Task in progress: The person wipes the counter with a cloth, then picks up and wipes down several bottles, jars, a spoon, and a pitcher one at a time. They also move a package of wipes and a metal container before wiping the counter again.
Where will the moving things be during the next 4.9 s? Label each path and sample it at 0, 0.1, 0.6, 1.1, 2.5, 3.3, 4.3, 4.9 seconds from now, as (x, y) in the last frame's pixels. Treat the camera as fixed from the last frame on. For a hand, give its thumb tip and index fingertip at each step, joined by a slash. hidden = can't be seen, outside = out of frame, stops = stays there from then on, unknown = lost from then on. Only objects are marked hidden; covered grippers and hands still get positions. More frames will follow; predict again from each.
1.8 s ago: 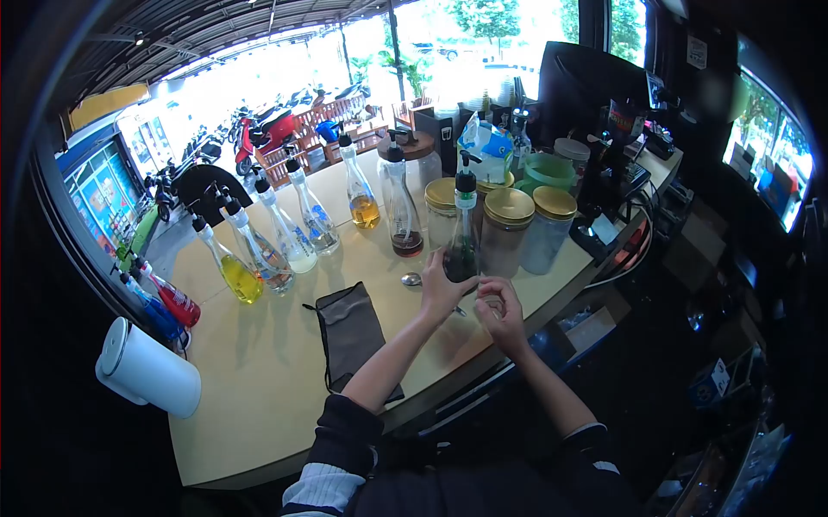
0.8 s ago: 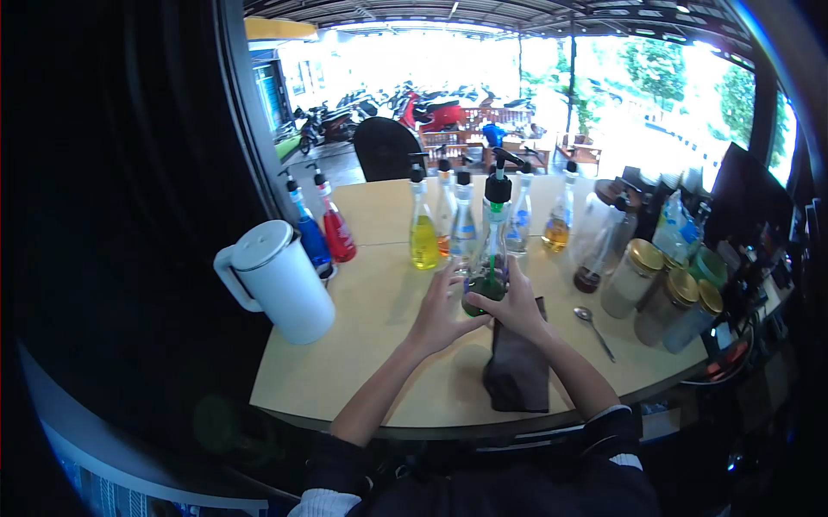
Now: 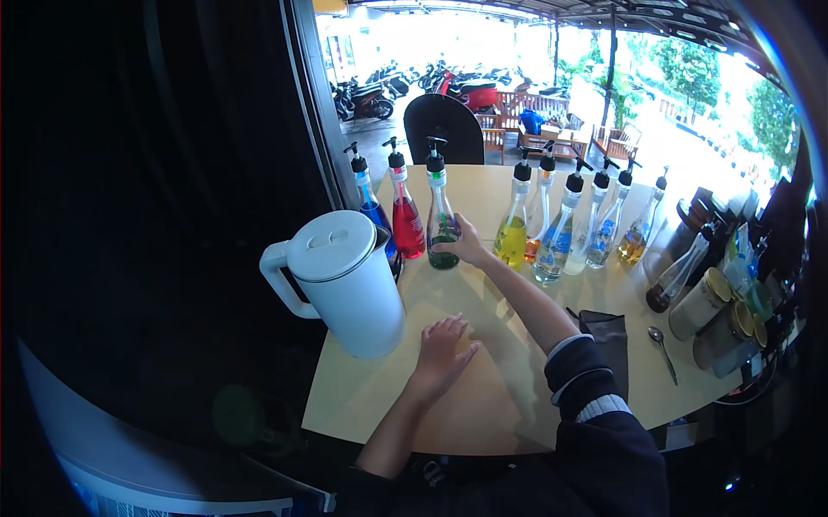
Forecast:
yellow syrup pump bottle: (514, 226) (514, 226) (514, 226) (514, 226) (491, 256) (467, 272) (670, 305) (666, 291)
orange syrup pump bottle: (538, 218) (538, 218) (538, 218) (538, 218) (538, 218) (511, 225) (706, 328) (709, 335)
left hand: (474, 343)/(464, 319) (475, 343)/(464, 319) (476, 343)/(464, 319) (476, 343)/(466, 320) (504, 233)/(489, 230) (480, 253)/(467, 249) (693, 281)/(681, 274) (692, 270)/(676, 263)
right hand: (432, 248)/(442, 218) (431, 246)/(441, 216) (430, 238)/(438, 211) (430, 238)/(440, 211) (524, 225)/(546, 196) (508, 182)/(521, 183) (729, 297)/(732, 295) (732, 308)/(733, 306)

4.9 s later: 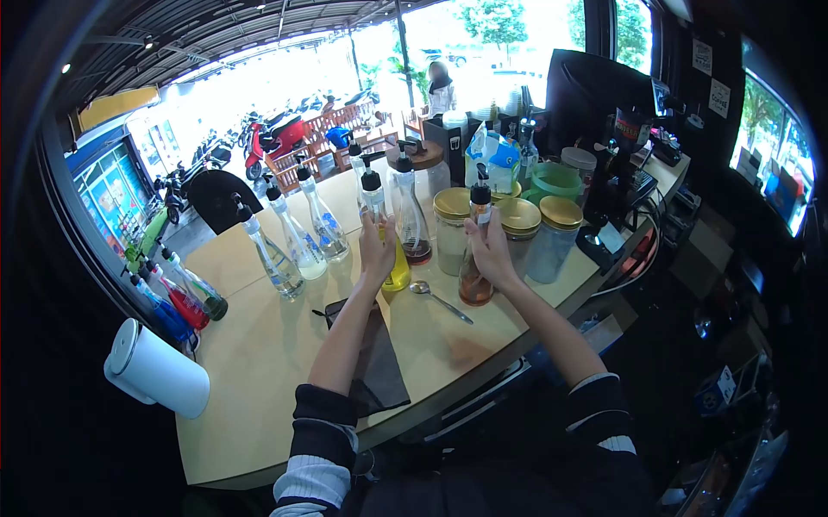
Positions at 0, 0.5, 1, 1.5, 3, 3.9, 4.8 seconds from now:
dark grey cloth: (374, 358) (374, 358) (374, 358) (285, 372) (294, 352) (259, 316) (259, 324)
clear syrup pump bottle: (274, 260) (274, 260) (274, 260) (274, 260) (274, 260) (194, 298) (183, 338)
left hand: (393, 212)/(381, 215) (391, 215)/(380, 218) (340, 282)/(322, 259) (235, 380)/(225, 368) (265, 272)/(245, 258) (215, 302)/(200, 292) (203, 344)/(190, 333)
right hand: (467, 217)/(475, 213) (467, 225)/(481, 200) (378, 332)/(365, 303) (260, 378)/(247, 354) (266, 351)/(259, 327) (240, 313)/(239, 293) (240, 325)/(236, 304)

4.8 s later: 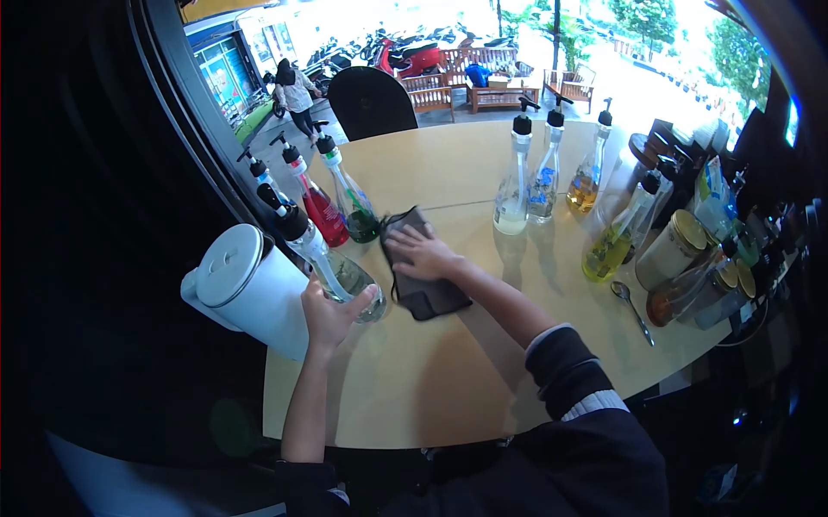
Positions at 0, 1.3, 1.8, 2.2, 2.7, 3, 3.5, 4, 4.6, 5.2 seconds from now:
yellow syrup pump bottle: (616, 240) (616, 240) (616, 240) (616, 240) (616, 240) (616, 240) (619, 248) (569, 295) (387, 221) (380, 194)
dark grey cloth: (422, 264) (474, 331) (568, 322) stops
clear syrup pump bottle: (338, 273) (345, 305) (400, 264) (427, 253) (507, 242) stops
left hand: (367, 286)/(346, 265) (379, 324)/(357, 295) (430, 276)/(406, 256) (456, 267)/(428, 250) (529, 260)/(501, 238) (526, 261)/(485, 221) (480, 277)/(455, 243) (454, 289)/(432, 254) unknown
right hand: (398, 260)/(395, 232) (447, 332)/(440, 296) (547, 312)/(550, 280) (546, 310)/(550, 279) (554, 307)/(559, 278) (634, 231)/(655, 211) (626, 226)/(634, 221) (572, 264)/(577, 246) (373, 191)/(387, 181) (366, 167)/(379, 159)

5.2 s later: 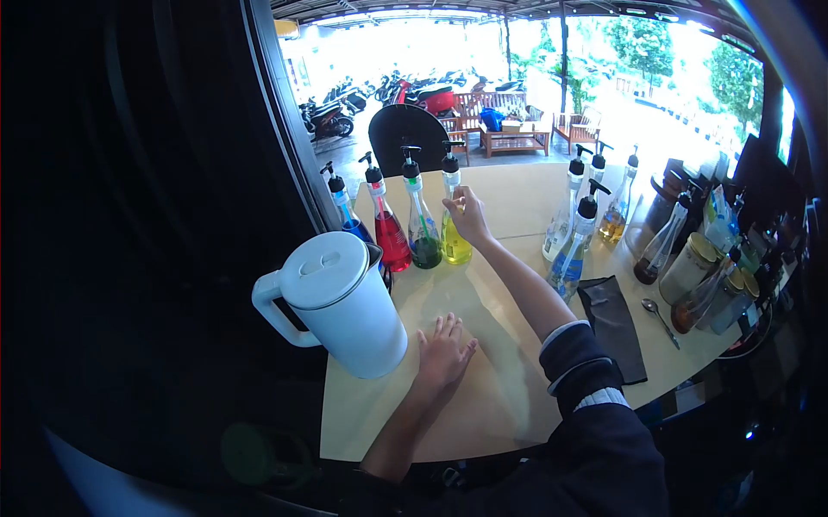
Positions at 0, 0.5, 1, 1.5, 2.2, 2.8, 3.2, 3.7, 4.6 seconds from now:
orange syrup pump bottle: (701, 297) (701, 297) (701, 297) (701, 297) (702, 295) (697, 283) (681, 288) (571, 299) (488, 219)
right hand: (443, 196)/(454, 190) (445, 248)/(468, 217) (448, 247)/(464, 218) (491, 299)/(495, 281) (699, 325)/(713, 310) (687, 326)/(703, 308) (681, 330)/(699, 302) (566, 342)/(578, 300) (475, 241)/(495, 217)

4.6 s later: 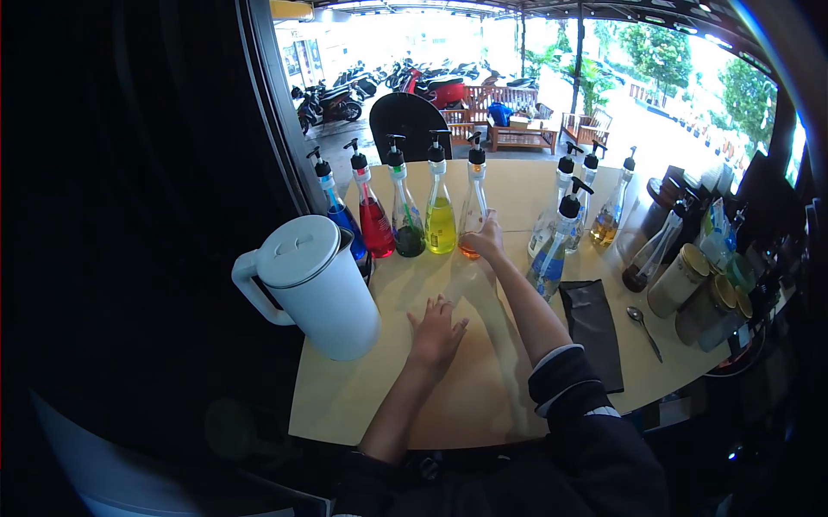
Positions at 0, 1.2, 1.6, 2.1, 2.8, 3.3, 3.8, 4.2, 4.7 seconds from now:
clear syrup pump bottle: (551, 256) (551, 256) (551, 256) (566, 265) (658, 295) stops
metal spoon: (644, 331) (644, 331) (644, 331) (644, 331) (661, 322) (660, 322) (659, 322) (659, 321) (662, 330)
dark brown syrup pump bottle: (651, 253) (651, 253) (651, 253) (651, 253) (651, 253) (651, 253) (653, 235) (636, 240) (571, 246)
left hand: (465, 319)/(447, 299) (466, 321)/(447, 300) (525, 297)/(502, 261) (581, 288)/(560, 261) (663, 318)/(651, 285) (649, 320)/(646, 282) (647, 263)/(641, 239) (644, 262)/(632, 232) (580, 267)/(557, 231)
right hand: (459, 233)/(481, 211) (463, 239)/(495, 210) (538, 312)/(539, 288) (637, 354)/(642, 339) (667, 341)/(665, 336) (660, 337)/(660, 329) (664, 336)/(664, 328) (664, 335)/(665, 328) (640, 326)/(644, 315)

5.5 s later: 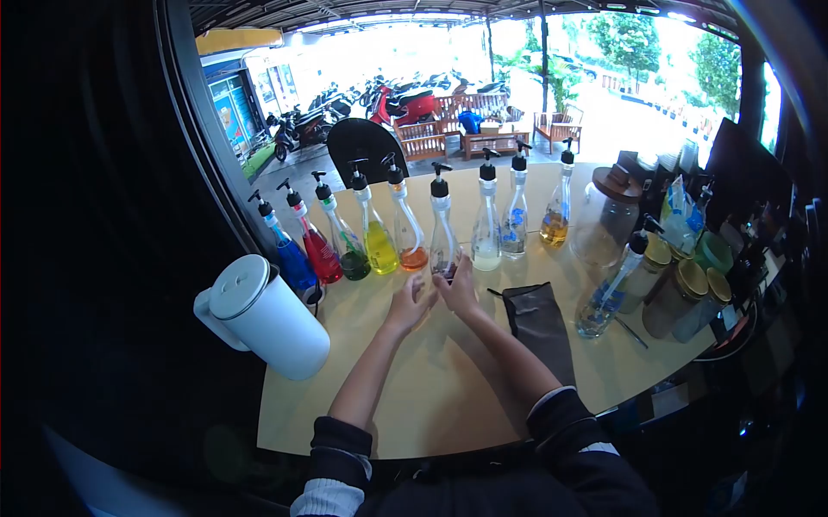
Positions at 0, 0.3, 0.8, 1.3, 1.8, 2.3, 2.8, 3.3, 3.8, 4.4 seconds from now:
dark grey cloth: (538, 332) (538, 332) (538, 332) (538, 332) (504, 340) (462, 351) (486, 345) stops
milky white syrup pump bottle: (486, 227) (486, 227) (486, 227) (486, 227) (486, 227) (486, 227) (484, 221) (433, 237) (356, 297) (344, 294)
clear pump bottle with blue flower print: (515, 217) (515, 217) (515, 217) (515, 217) (515, 217) (515, 217) (516, 215) (512, 227) (411, 263) (386, 267)
left hand: (437, 289)/(414, 266) (430, 302)/(422, 292) (430, 302)/(423, 293) (428, 303)/(422, 293) (426, 298)/(422, 285) (463, 259)/(455, 242) (505, 246)/(470, 220) (457, 267)/(430, 243) (383, 313)/(354, 291) (373, 313)/(336, 291)
right hand: (435, 273)/(461, 244) (436, 256)/(461, 232) (433, 248)/(457, 224) (435, 272)/(456, 237) (471, 346)/(478, 312) (433, 371)/(418, 345) (507, 233)/(536, 210) (498, 242)/(522, 223) (398, 286)/(418, 254) (378, 293)/(397, 261)

